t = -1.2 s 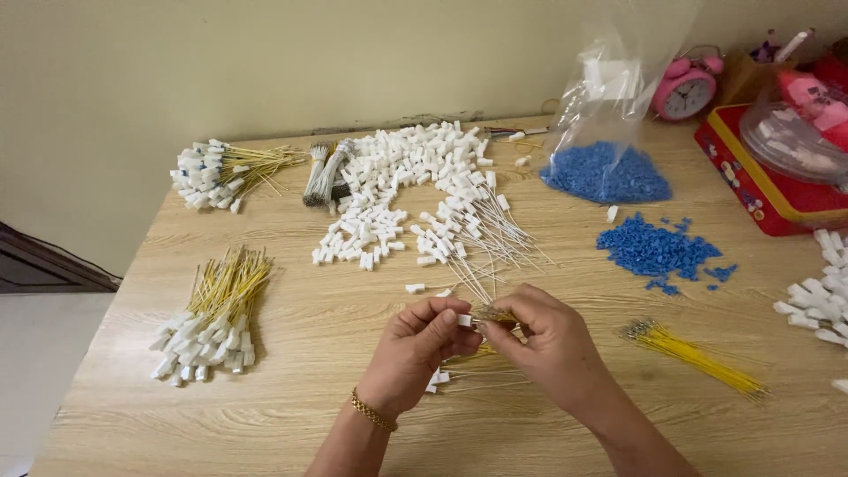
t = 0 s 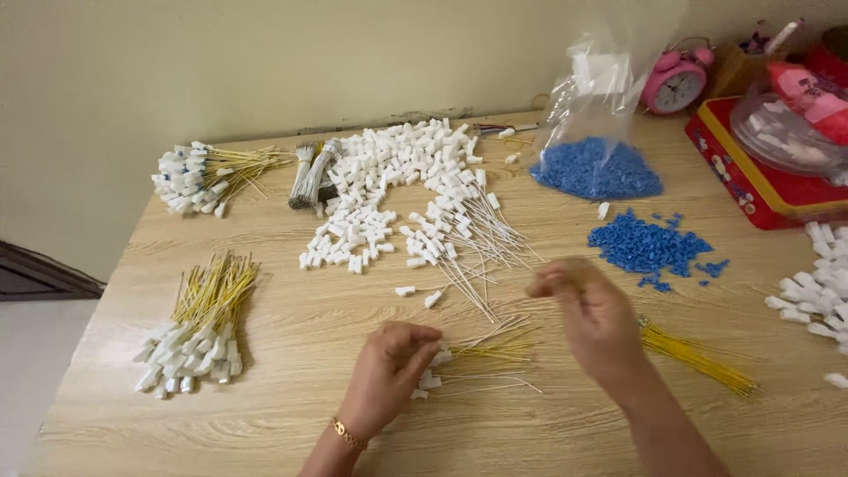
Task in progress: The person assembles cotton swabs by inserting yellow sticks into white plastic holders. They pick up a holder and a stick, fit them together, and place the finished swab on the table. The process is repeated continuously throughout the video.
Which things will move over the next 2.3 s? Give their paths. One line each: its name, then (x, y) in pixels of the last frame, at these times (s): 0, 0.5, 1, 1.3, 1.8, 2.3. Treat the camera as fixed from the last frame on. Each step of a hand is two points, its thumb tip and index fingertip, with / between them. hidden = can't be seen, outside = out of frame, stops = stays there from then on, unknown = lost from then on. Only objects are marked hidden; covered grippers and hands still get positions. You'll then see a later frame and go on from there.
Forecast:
bunch of yellow wires: (563, 282) (616, 273) (588, 272) (567, 282) (555, 300) (503, 320)
white plastic connector with wire: (441, 356) (420, 338) (420, 338) (420, 338) (420, 338) hidden
white plastic connector with wire: hidden hidden hidden hidden (450, 248) (449, 320)
left hand: (435, 349)/(439, 342) (448, 248)/(450, 243) (461, 249)/(462, 240) (452, 258)/(462, 250) (455, 254)/(454, 245) (436, 319)/(449, 312)
right hand: (552, 281)/(538, 280) (597, 280)/(587, 264) (557, 261)/(556, 279) (541, 266)/(540, 270) (529, 291)/(521, 288) (488, 328)/(491, 320)

